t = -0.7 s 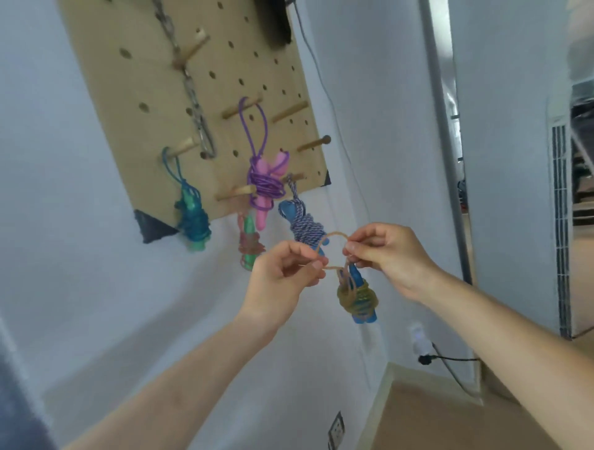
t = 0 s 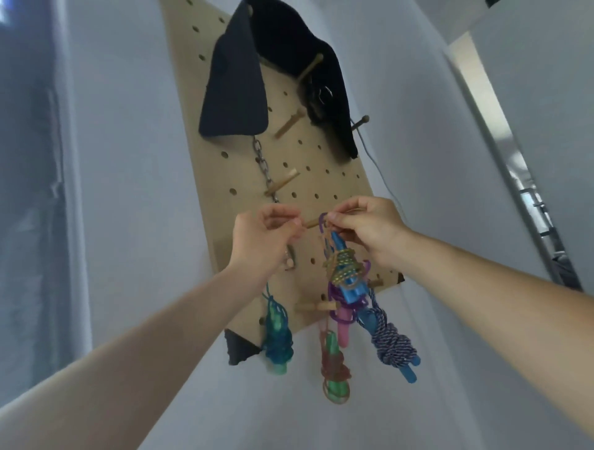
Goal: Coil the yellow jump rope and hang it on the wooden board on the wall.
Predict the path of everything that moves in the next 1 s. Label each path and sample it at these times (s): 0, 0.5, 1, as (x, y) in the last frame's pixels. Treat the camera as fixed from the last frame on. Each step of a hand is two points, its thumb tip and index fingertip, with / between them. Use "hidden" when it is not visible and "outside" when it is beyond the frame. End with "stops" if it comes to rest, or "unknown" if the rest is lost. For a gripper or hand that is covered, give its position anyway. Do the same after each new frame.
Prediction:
coiled yellow jump rope with blue handles: (345, 268) (316, 217) (293, 242)
left hand: (297, 221)/(297, 214) (283, 173)/(282, 167) (280, 194)/(278, 185)
right hand: (329, 220)/(333, 214) (311, 175)/(313, 170) (298, 203)/(296, 193)

